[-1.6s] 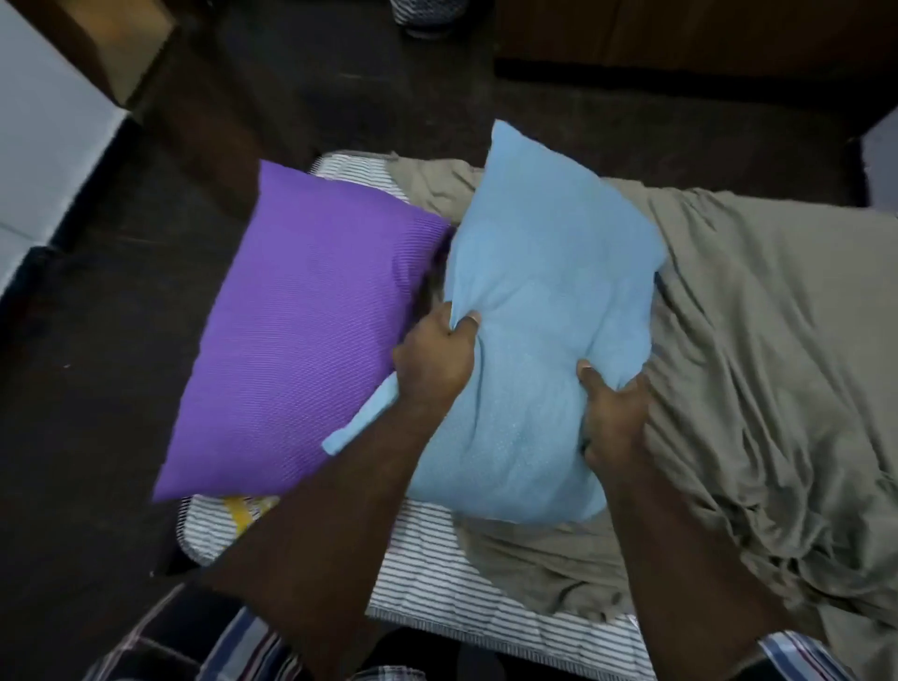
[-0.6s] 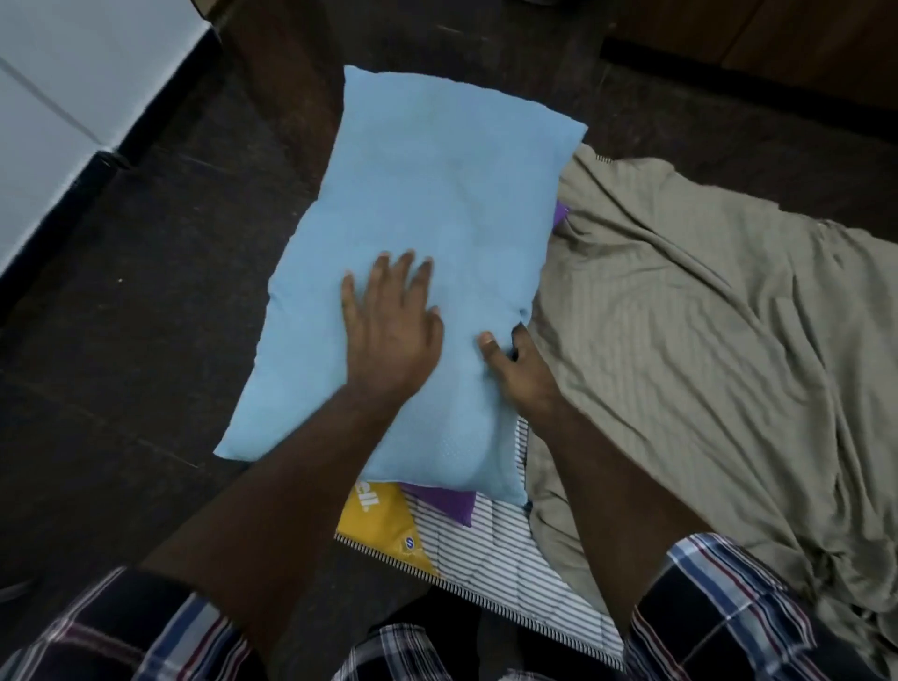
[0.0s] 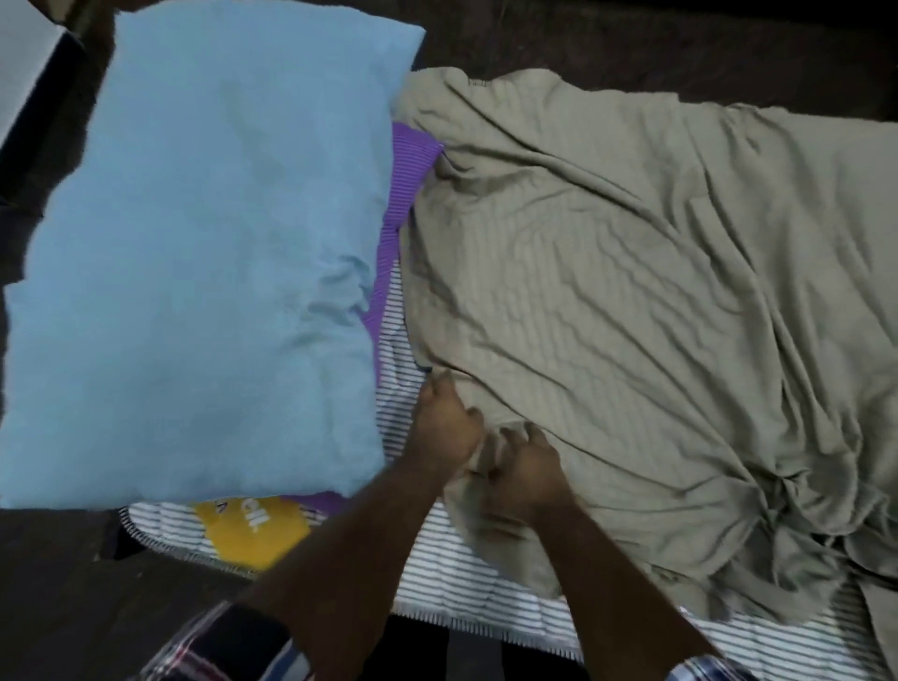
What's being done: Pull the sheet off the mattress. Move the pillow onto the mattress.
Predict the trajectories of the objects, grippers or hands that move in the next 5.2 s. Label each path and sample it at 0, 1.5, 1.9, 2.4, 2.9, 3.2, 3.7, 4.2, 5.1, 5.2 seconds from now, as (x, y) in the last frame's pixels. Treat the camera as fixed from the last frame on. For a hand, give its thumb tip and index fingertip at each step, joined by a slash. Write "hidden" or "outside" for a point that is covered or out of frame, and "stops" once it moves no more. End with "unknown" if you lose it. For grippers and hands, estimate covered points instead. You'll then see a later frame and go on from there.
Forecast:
khaki bed sheet: (666, 330) (854, 456) (824, 496) outside hidden hidden hidden hidden hidden hidden
left hand: (473, 414)/(446, 371) (591, 594)/(588, 545) (550, 611)/(552, 581) (702, 621)/(695, 558) (797, 522)/(748, 449) unknown
right hand: (487, 466)/(496, 441) (708, 501)/(718, 481) (583, 659)/(602, 634) (710, 585)/(712, 568) outside unknown

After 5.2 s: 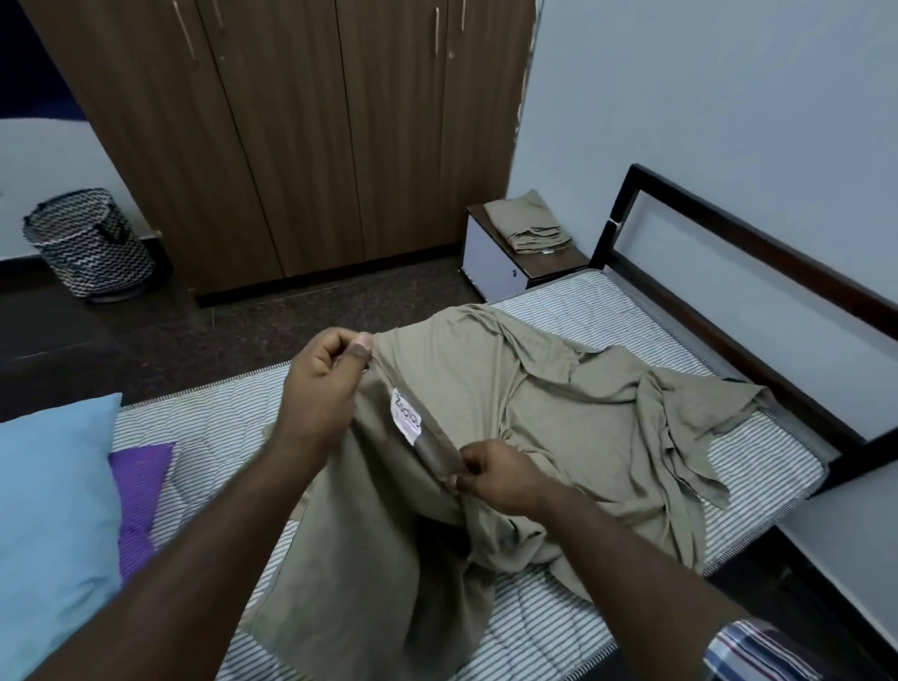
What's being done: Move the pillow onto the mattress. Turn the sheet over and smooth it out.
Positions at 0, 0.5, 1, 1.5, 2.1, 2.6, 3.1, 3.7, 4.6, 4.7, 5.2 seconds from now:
khaki bed sheet: (484, 463) (496, 463) (492, 458) (497, 463) (500, 466) (502, 457) (503, 448) (511, 444) (500, 460) (494, 455) (499, 461)
left hand: (362, 338)/(369, 358) (443, 350)/(432, 373) (375, 359)/(357, 329) (479, 362)/(476, 383) (471, 398)/(469, 395) (395, 353)/(399, 322) (444, 352)/(451, 361) (471, 359)/(477, 366) (431, 315)/(443, 318) (398, 320)/(404, 306) (516, 377)/(523, 375)
right hand: (456, 479)/(472, 484) (453, 382)/(463, 376) (501, 373)/(497, 373) (512, 414)/(507, 407) (469, 383)/(476, 381) (538, 405)/(535, 406) (535, 431)/(560, 445) (521, 424)/(534, 428) (604, 415)/(597, 411) (605, 396)/(593, 384) (539, 386)/(530, 379)

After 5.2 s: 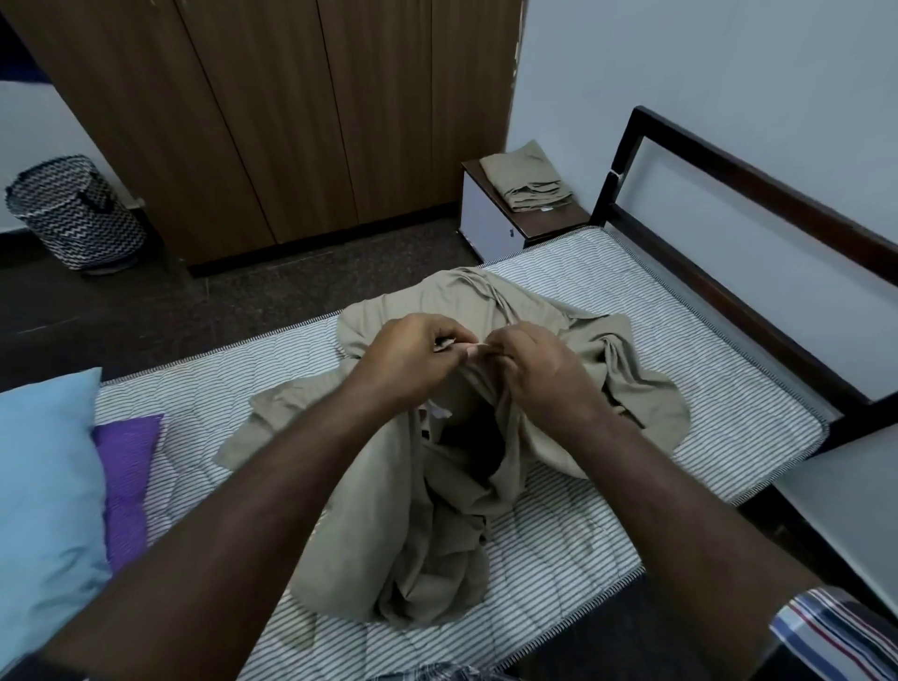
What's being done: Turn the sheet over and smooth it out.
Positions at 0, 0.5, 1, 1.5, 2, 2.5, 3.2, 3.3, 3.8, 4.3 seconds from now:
khaki bed sheet: (456, 435) (458, 429) (446, 424) (433, 419) (415, 444) (403, 442) (407, 455) (405, 452) (428, 445) (441, 442)
left hand: (473, 347)/(482, 344) (413, 278)/(420, 286) (396, 276)/(404, 282) (306, 239)/(303, 237) (360, 389)/(374, 382) (361, 432)/(362, 415) (368, 435)/(378, 401) (394, 435)/(407, 407) (459, 418)/(461, 404) (440, 440)/(441, 426)
right hand: (502, 356)/(494, 348) (539, 377)/(540, 369) (539, 412)/(538, 410) (588, 382)/(593, 382) (454, 405)/(443, 385) (370, 425)/(372, 417) (409, 427)/(399, 419) (426, 426)/(415, 421) (500, 384)/(492, 377) (532, 360)/(529, 344)

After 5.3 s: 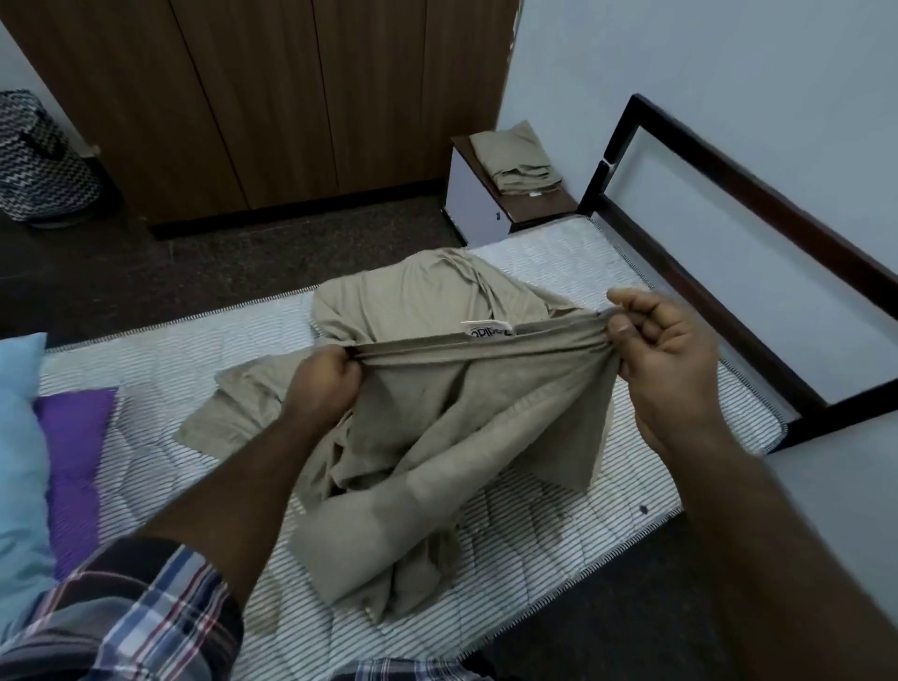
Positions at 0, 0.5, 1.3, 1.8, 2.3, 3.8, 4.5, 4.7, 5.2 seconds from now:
khaki bed sheet: (442, 421) (502, 369) (484, 408) (480, 407) (461, 399) (448, 362) (445, 410) (438, 418) (413, 433)
left hand: (355, 365)/(351, 377) (469, 290)/(461, 252) (529, 361)/(532, 343) (541, 382)/(530, 360) (511, 443)/(500, 432) (234, 281)/(257, 303) (282, 319)/(280, 335) (356, 329)/(361, 338) (403, 372)/(403, 362)
right hand: (611, 322)/(608, 300) (625, 152)/(616, 138) (622, 251)/(611, 236) (613, 287)/(603, 273) (628, 266)/(619, 253) (699, 207)/(693, 195) (693, 259)/(679, 244) (551, 324)/(549, 312) (435, 338)/(418, 335)

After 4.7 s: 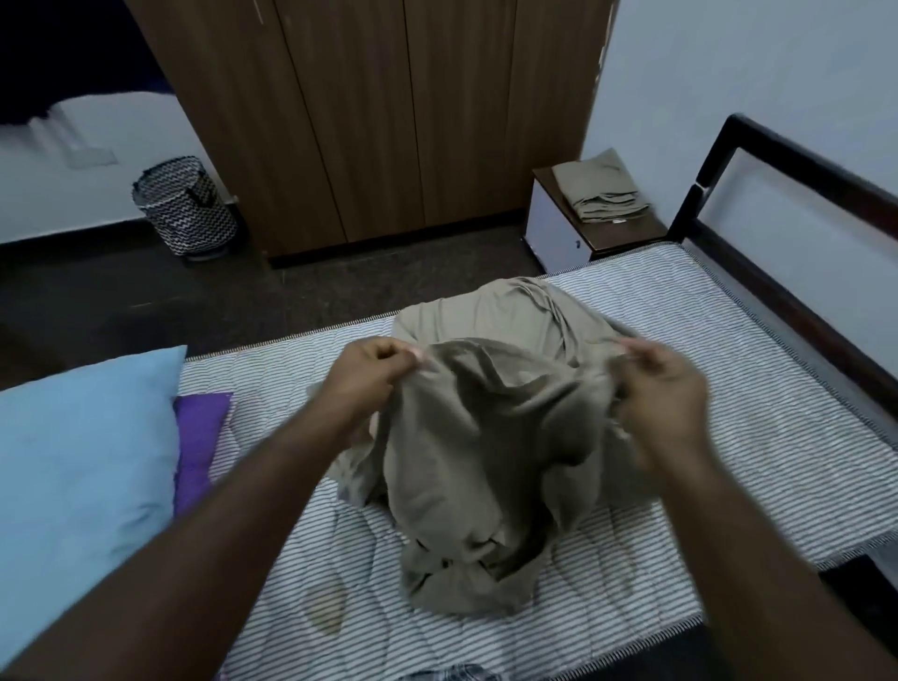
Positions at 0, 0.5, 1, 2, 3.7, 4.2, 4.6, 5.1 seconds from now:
khaki bed sheet: (491, 442) (463, 454) (473, 450) (475, 432) (489, 355) (460, 396) (492, 417) (464, 422)
left hand: (420, 353)/(423, 362) (456, 395)/(458, 386) (415, 445)/(414, 431) (459, 457)/(434, 441) (288, 324)/(302, 313) (254, 339)/(284, 318) (307, 355)/(326, 358) (405, 387)/(416, 371)
right hand: (611, 356)/(609, 344) (489, 364)/(473, 361) (576, 288)/(552, 279) (562, 241)/(536, 233) (636, 287)/(629, 288) (659, 325)/(631, 315) (670, 344)/(659, 332) (427, 393)/(398, 372)

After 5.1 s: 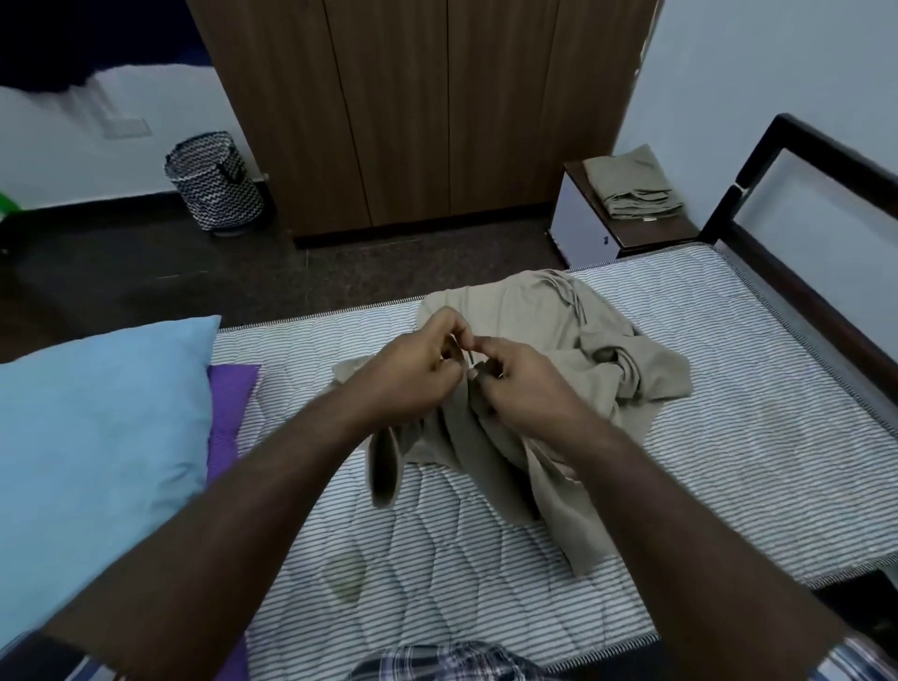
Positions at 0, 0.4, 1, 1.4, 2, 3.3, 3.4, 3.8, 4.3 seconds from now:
khaki bed sheet: (512, 400) (497, 415) (498, 408) (502, 399) (490, 399) (491, 417) (490, 414) (492, 416) (495, 409)
left hand: (455, 362)/(469, 347) (399, 421)/(413, 392) (328, 378)/(340, 381) (291, 269)/(293, 283) (347, 259)/(359, 264) (441, 354)/(455, 348) (445, 351)/(458, 344) (466, 334)/(485, 305) (442, 307)/(455, 290)
right hand: (476, 369)/(448, 347) (490, 342)/(481, 344) (549, 327)/(539, 332) (682, 237)/(682, 226) (608, 290)/(607, 271) (480, 372)/(451, 364) (480, 362)/(452, 355) (478, 334)/(495, 324) (507, 320)/(503, 311)

